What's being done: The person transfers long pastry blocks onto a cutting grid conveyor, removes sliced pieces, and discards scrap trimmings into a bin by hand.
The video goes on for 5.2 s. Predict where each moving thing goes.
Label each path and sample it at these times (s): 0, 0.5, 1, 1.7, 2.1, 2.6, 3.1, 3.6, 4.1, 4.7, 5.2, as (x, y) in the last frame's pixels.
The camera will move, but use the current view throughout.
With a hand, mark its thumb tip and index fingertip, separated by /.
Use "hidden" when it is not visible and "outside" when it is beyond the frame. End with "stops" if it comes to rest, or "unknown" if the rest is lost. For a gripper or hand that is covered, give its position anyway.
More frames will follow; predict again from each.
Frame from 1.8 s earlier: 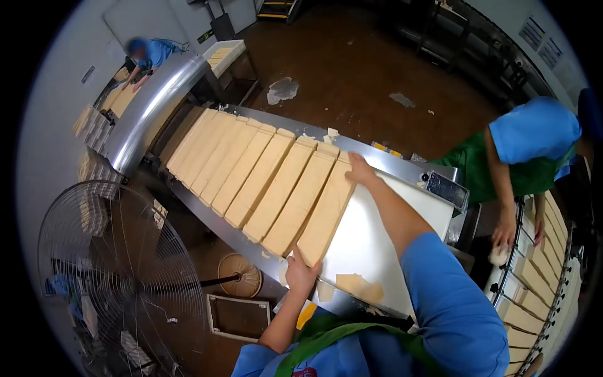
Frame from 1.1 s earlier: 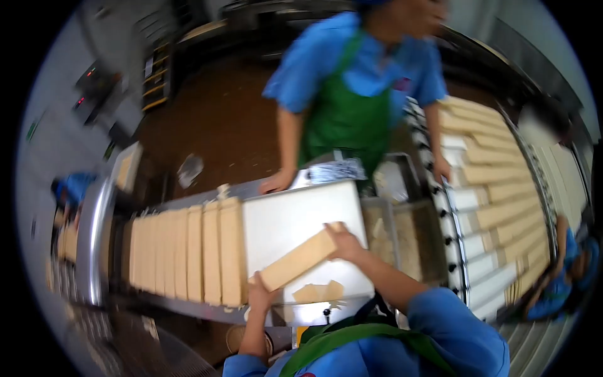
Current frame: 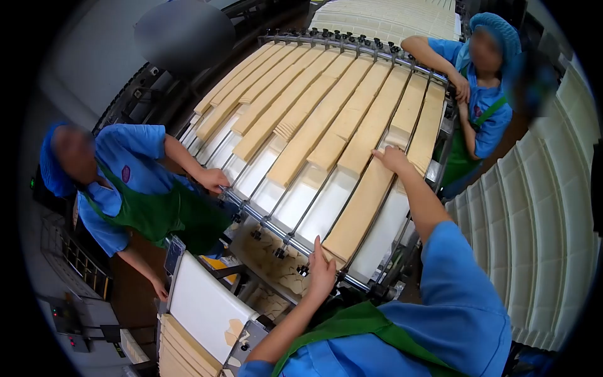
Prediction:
long pastry block: (361, 207) (375, 185) (380, 176) (380, 176) (380, 176) (380, 176) (380, 176) (380, 176) (380, 176) (380, 176) hidden
long pastry block: (192, 343) (192, 343) (192, 343) (195, 331) (200, 325) (218, 312) (307, 293) (368, 259) (390, 226) (393, 213) (393, 213)
small pastry slice: hidden hidden hidden hidden hidden hidden hidden hidden (357, 285) (344, 274) hidden
left hand: (331, 261)/(315, 237) (342, 241)/(330, 218) (230, 322)/(219, 320) (213, 357)/(205, 362) (219, 354)/(203, 356) (207, 345)/(199, 339) (278, 336)/(251, 320) (340, 314)/(323, 296) (357, 286)/(341, 264) (341, 280)/(321, 259) (230, 341)/(222, 339)
right hand: (373, 152)/(388, 152) (389, 140)/(404, 127) (259, 286)/(245, 269) (175, 321)/(164, 314) (174, 311)/(167, 302) (227, 307)/(207, 284) (345, 283)/(338, 245) (383, 199)/(401, 196) (406, 174)/(414, 166) (367, 229)/(380, 203) (237, 312)/(225, 295)

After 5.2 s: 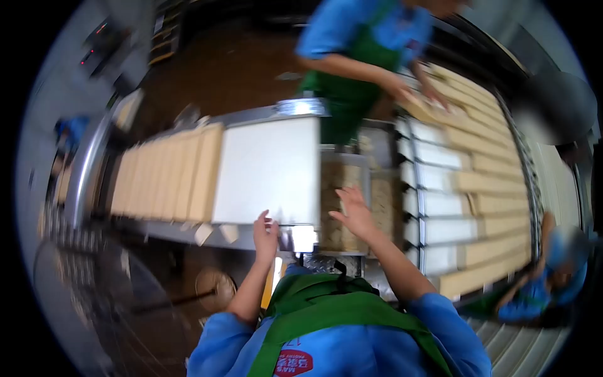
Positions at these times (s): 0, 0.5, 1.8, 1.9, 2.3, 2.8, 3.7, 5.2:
long pastry block: (206, 172) (221, 172) (304, 188) (339, 195) (424, 228) (466, 230) hidden (479, 222)
long pastry block: (188, 174) (188, 174) (188, 174) (188, 174) (188, 174) (188, 174) (228, 171) (392, 154)
left hand: (275, 223)/(266, 212) (212, 210)/(192, 206) (271, 215)/(258, 183) (301, 221)/(290, 186) (404, 231)/(415, 212) (398, 226)/(399, 204) (219, 207)/(201, 203) (364, 162)/(361, 127)
right hand: (331, 215)/(339, 192) (234, 155)/(234, 136) (342, 192)/(357, 161) (379, 207)/(396, 177) (453, 225)/(470, 221) (430, 233)/(450, 221) (242, 165)/(241, 144) (425, 169)/(444, 145)

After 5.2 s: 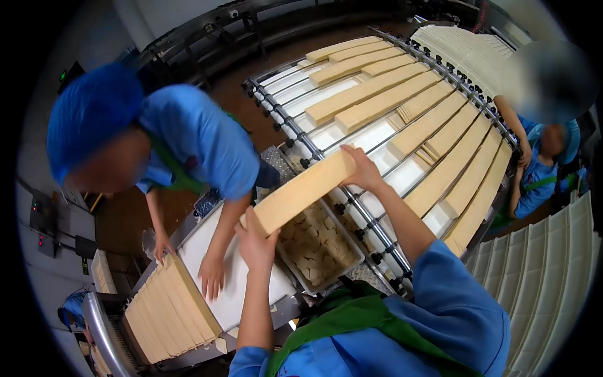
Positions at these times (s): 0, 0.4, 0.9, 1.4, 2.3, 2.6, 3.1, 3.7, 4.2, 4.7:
long pastry block: (303, 191) (336, 152) (359, 138) (370, 136) (371, 137) hidden hidden hidden hidden hidden
long pastry block: hidden hidden (187, 289) (187, 289) (187, 289) (187, 289) (186, 293) (221, 277) (275, 254) (380, 197)
left hand: (275, 232)/(249, 208) (295, 165)/(293, 152) (324, 158)/(320, 142) (318, 173)/(309, 156) (224, 319)/(208, 318) (224, 328)/(209, 332) (217, 322)/(203, 328) (224, 318)/(201, 305) (258, 296)/(232, 277) (339, 228)/(330, 203)
right hand: (339, 185)/(343, 146) (359, 128)/(374, 130) (386, 119)/(396, 120) (391, 121)/(408, 114) (314, 219)/(318, 189) (257, 252)/(248, 232) (177, 263)/(165, 249) (238, 213)/(231, 203) (308, 244)/(302, 209) (398, 162)/(412, 162)

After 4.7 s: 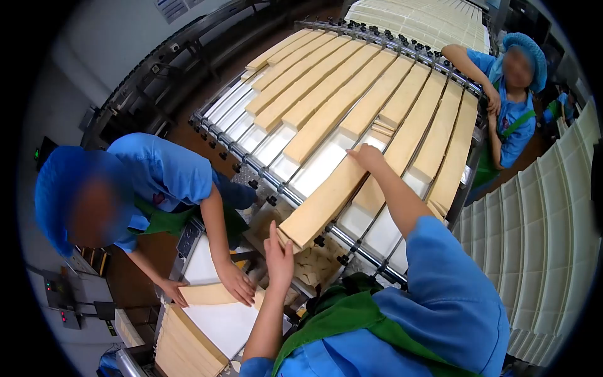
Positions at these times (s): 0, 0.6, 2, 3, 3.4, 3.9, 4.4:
long pastry block: (325, 200) (354, 168) hidden (346, 170) hidden hidden hidden
long pastry block: (197, 335) (197, 335) (204, 322) (240, 261) (278, 203) (334, 148) (335, 154)
small pastry slice: hidden hidden hidden hidden hidden (283, 197) (277, 219)
left hand: (288, 243)/(272, 221) (314, 224)/(300, 207) (223, 346)/(212, 355) (232, 305)/(204, 293) (241, 242)/(231, 227) (283, 206)/(268, 185) (277, 227)/(258, 210)
right hand: (345, 153)/(364, 148) (377, 128)/(392, 114) (181, 310)/(170, 301) (264, 253)/(251, 217) (305, 171)/(318, 149) (288, 196)/(298, 169) (310, 208)/(313, 184)

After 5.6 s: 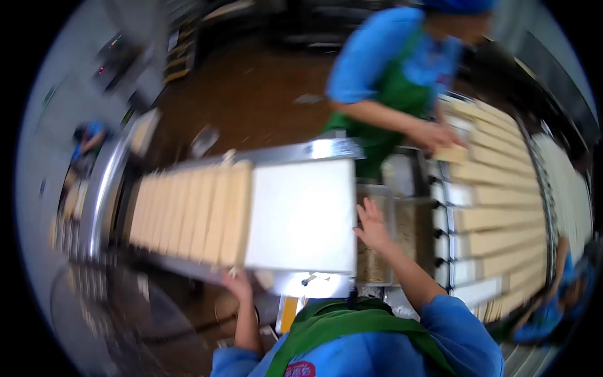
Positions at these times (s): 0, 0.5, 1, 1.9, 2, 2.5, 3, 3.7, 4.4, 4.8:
long pastry block: (236, 214) (250, 211) (281, 215) (413, 270) (435, 286) (483, 294) (488, 293) (485, 295) (492, 290) (492, 290)
small pastry slice: hidden hidden hidden hidden hidden (459, 299) (458, 298) (456, 301) (417, 258) hidden
pastry scrap trimmings: hidden hidden hidden hidden hidden hidden hidden hidden (301, 296) (283, 284)
left hand: (244, 268)/(228, 263) (252, 255)/(232, 249) (256, 260)/(241, 235) (370, 295)/(374, 265) (395, 304)/(400, 279) (459, 302)/(468, 287) (459, 299)/(463, 285) (464, 302)/(465, 284) (400, 261)/(395, 248) (279, 281)/(270, 275)
right hand: (355, 229)/(360, 206) (251, 182)/(248, 165) (298, 173)/(301, 169) (445, 283)/(466, 257) (463, 300)/(483, 274) (481, 290)/(494, 288) (474, 301)/(486, 292) (468, 304)/(477, 296) (466, 297)/(470, 288) (419, 278)/(421, 268)

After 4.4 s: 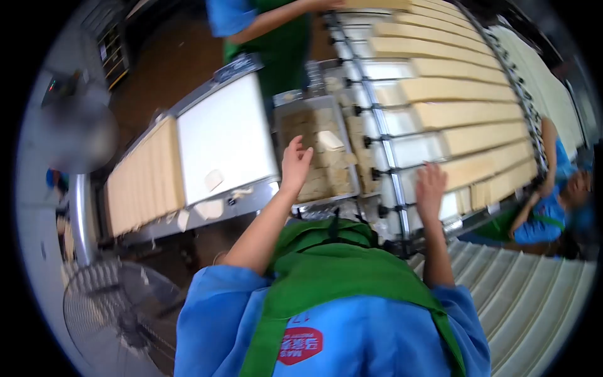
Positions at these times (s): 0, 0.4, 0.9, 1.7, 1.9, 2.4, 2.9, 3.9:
long pastry block: (171, 163) (171, 163) (171, 163) (175, 158) (188, 149) (237, 147) (384, 213) (453, 211)
pastry scrap trimmings: (209, 209) (203, 206) (206, 178) hidden hidden hidden hidden hidden
left hand: (308, 149)/(300, 137) (208, 207)/(199, 205) (210, 184)/(212, 178) (188, 195)/(169, 194) (193, 193)/(175, 181) (213, 180)/(198, 155) (320, 233)/(315, 194) (413, 239)/(415, 212)
right hand: (420, 182)/(421, 169) (334, 162)/(329, 148) (230, 167)/(225, 166) (173, 127)/(169, 117) (193, 115)/(195, 101) (273, 151)/(279, 113) (428, 222)/(456, 192) (483, 192)/(498, 193)

